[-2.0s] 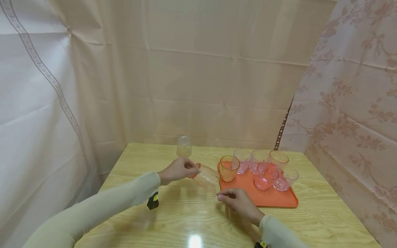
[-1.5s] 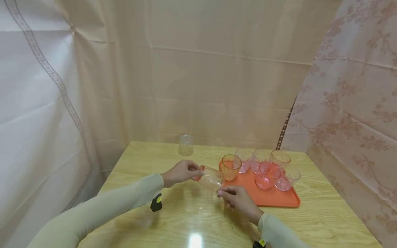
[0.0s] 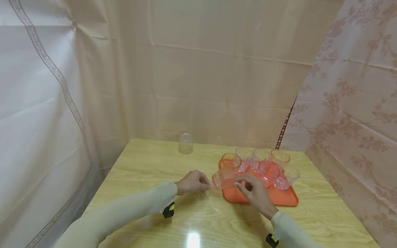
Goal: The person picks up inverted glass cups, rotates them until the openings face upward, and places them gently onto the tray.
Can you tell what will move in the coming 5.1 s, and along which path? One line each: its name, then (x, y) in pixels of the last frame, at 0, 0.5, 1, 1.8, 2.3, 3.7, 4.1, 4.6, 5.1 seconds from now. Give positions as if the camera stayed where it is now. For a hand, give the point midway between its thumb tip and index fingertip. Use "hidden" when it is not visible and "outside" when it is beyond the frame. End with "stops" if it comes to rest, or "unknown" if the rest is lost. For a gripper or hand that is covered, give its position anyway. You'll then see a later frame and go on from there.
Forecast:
pink-tinted glass cup: (225, 178) (234, 182) (242, 182) (246, 176) stops
left hand: (211, 188) (216, 192) (221, 193) (223, 196) stops
right hand: (235, 183) (242, 186) (247, 187) (249, 181) (248, 180) (238, 189) (231, 198) (227, 203) (228, 201)

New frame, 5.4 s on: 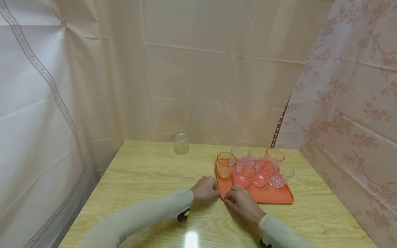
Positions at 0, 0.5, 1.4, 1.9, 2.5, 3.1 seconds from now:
left hand: (218, 195) (205, 179) (183, 145) (182, 139) (184, 143) (184, 142)

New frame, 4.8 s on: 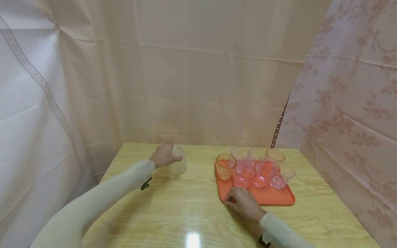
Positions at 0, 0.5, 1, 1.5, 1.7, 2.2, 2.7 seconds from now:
clear glass cup: (178, 161) (179, 168) (180, 175) (182, 178) (186, 179) (195, 182) (200, 183)
left hand: (178, 155) (179, 163) (180, 169) (182, 172) (183, 172) (188, 176) (190, 181)
right hand: (226, 203) (226, 203) (226, 203) (223, 201) (219, 200) (211, 194) (212, 188)

